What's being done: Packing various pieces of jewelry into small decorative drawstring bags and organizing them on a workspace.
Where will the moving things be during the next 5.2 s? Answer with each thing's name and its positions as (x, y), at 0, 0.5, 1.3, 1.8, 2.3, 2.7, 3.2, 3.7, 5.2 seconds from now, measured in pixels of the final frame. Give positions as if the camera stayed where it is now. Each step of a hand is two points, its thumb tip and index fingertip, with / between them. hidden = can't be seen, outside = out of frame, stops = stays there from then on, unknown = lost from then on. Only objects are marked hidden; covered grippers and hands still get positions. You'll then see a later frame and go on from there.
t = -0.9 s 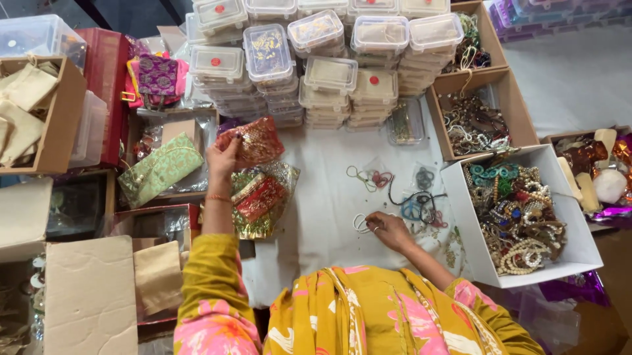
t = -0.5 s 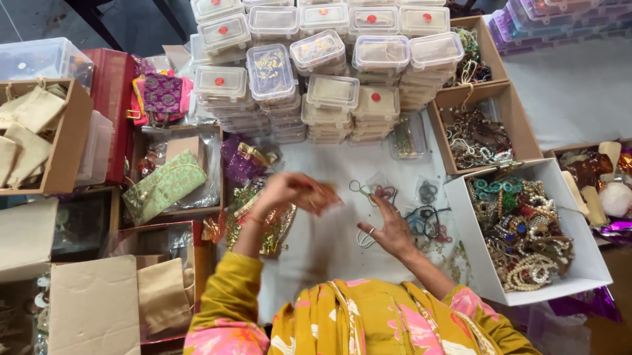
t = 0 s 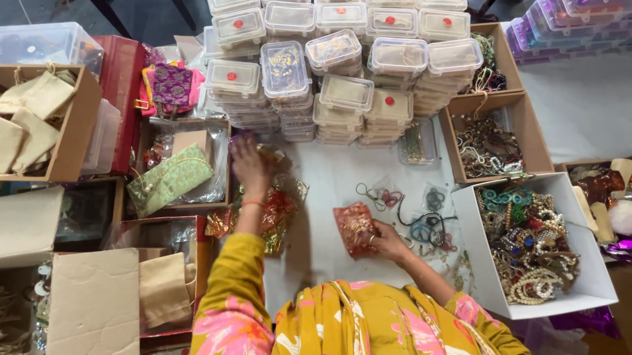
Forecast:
red and gold sequined pouch: (355, 229) (367, 224) (321, 187) (265, 154) (253, 149) (260, 155) stops
purple organza drawstring bag with gold trim: (255, 151) (269, 162) (265, 242) (256, 233) (252, 228) (261, 237) (338, 254) (390, 257) (383, 262)
left hand: (269, 150)/(248, 134) (285, 172)/(287, 169) (257, 240)/(253, 230) (258, 239)/(252, 230) (255, 240)/(249, 229) (258, 238)/(253, 229) (313, 226)/(316, 210) (337, 235)/(338, 211) (350, 243)/(358, 235)
right hand: (361, 236)/(357, 228) (372, 226)/(369, 224) (325, 189)/(322, 187) (270, 158)/(266, 157) (260, 156)/(274, 153) (320, 201)/(317, 200) (364, 249)/(361, 221) (380, 242)/(383, 226) (376, 228)/(369, 224)

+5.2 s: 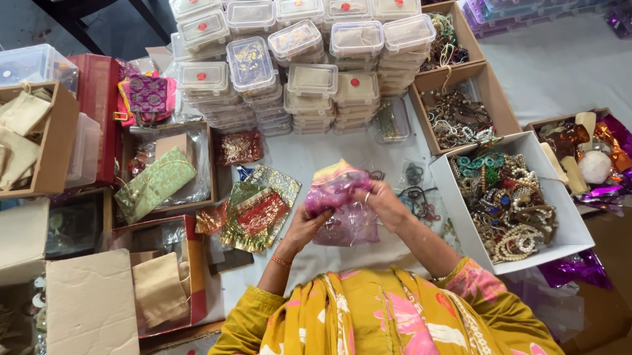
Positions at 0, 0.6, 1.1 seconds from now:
purple organza drawstring bag with gold trim: (342, 202) (350, 190) (335, 185)
left hand: (331, 212)/(338, 203) (323, 202)/(330, 202) (313, 199)/(318, 190)
right hand: (354, 194)/(347, 192) (373, 177)/(370, 171) (369, 187)/(367, 182)

